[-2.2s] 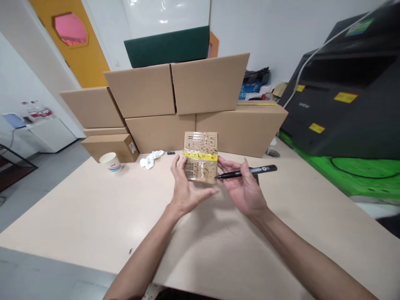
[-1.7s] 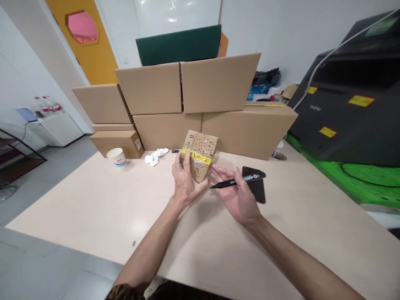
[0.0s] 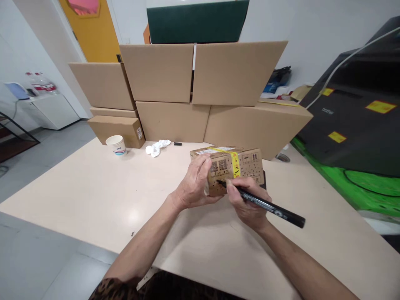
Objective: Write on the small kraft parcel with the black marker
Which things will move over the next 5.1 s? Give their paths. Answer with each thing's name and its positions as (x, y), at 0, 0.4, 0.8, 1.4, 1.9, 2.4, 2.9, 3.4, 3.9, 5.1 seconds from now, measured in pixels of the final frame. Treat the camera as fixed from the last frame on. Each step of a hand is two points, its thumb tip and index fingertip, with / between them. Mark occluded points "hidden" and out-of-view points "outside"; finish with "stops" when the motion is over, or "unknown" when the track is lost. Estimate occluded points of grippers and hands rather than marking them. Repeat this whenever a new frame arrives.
black marker: (264, 204) (262, 207) (270, 207) (262, 216) (266, 223) (254, 219) (271, 213) (265, 211) (275, 216) (230, 241)
right hand: (228, 184)/(228, 188) (229, 183)/(229, 189) (234, 186)/(234, 189) (231, 193)/(229, 197) (231, 197)/(229, 202) (224, 194)/(224, 198) (238, 186)/(236, 192) (232, 187)/(233, 191) (238, 191)/(238, 195) (246, 183)/(262, 173)

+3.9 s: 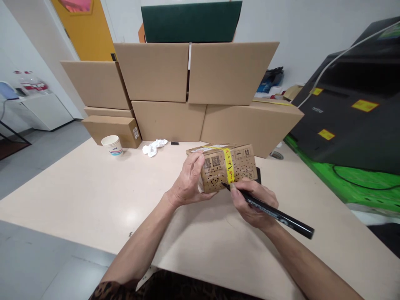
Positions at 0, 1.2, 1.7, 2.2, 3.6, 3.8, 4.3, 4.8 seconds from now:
small kraft parcel with yellow tape: (224, 166) (225, 166) (224, 166) (221, 164) (231, 158) (230, 156) (231, 156) (229, 153)
black marker: (269, 210) (226, 237) stops
black smartphone: (259, 176) (253, 179) (246, 185) (262, 173) (212, 185) (212, 185) stops
left hand: (217, 192)/(204, 157) (213, 190)/(204, 155) (212, 190)/(204, 156) (212, 189)/(201, 154) (212, 186)/(196, 151) (211, 186)/(190, 147) (212, 187)/(194, 147) (211, 184)/(193, 147)
right hand: (234, 188)/(234, 192) (242, 181)/(258, 171) (237, 178)/(254, 167) (264, 175)/(268, 173) (221, 191)/(225, 172) (221, 190)/(225, 171) (221, 188)/(226, 168) (219, 187)/(222, 170)

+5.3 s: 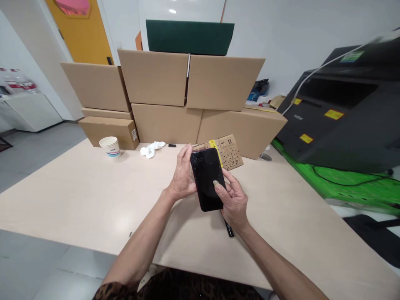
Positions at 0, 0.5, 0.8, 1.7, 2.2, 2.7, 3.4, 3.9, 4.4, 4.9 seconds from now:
small kraft parcel with yellow tape: (226, 152) (227, 153) (215, 158) (217, 159) (214, 156) (196, 151) (178, 152) (193, 166) (208, 179) (198, 170)
black marker: (228, 227) (228, 227) (228, 227) (228, 227) (228, 227) (228, 227) (234, 201) (251, 180) stops
black smartphone: (209, 179) (212, 179) (261, 166) (237, 175) (232, 171) (236, 163) stops
left hand: (207, 180)/(192, 146) (210, 184)/(192, 146) (210, 183)/(190, 144) (208, 183)/(193, 147) (207, 181)/(191, 146) (194, 167)/(165, 137) (162, 149)/(142, 139) (168, 147)/(162, 148) (179, 155)/(185, 158) (160, 146)/(173, 143)
right hand: (215, 184)/(218, 169) (217, 182)/(223, 167) (267, 170)/(273, 165) (235, 165)/(240, 166) (223, 170)/(236, 163) (220, 164)/(217, 161) (228, 195)/(222, 189) (216, 159)/(207, 157) (220, 155)/(207, 158) (225, 180)/(230, 142)

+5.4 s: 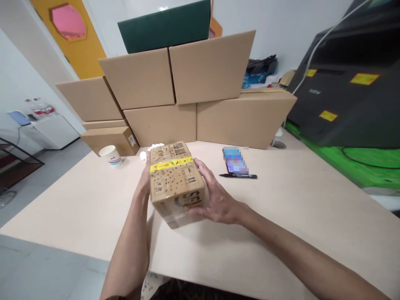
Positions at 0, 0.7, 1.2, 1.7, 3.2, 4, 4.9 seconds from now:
small kraft parcel with yellow tape: (177, 182) (194, 168) (187, 152) (194, 156) (185, 160) (185, 158) (195, 151)
left hand: (152, 150)/(173, 154) (169, 155)/(177, 160) (171, 158)/(182, 173) (169, 158)/(181, 156) (150, 151)/(162, 153) (158, 150)/(168, 154) (181, 163)/(170, 147)
right hand: (188, 218)/(195, 162) (217, 149)/(209, 153) (222, 146)/(216, 147) (217, 154)/(210, 150) (207, 160)/(201, 162) (205, 165)/(202, 163) (218, 153)/(208, 150)

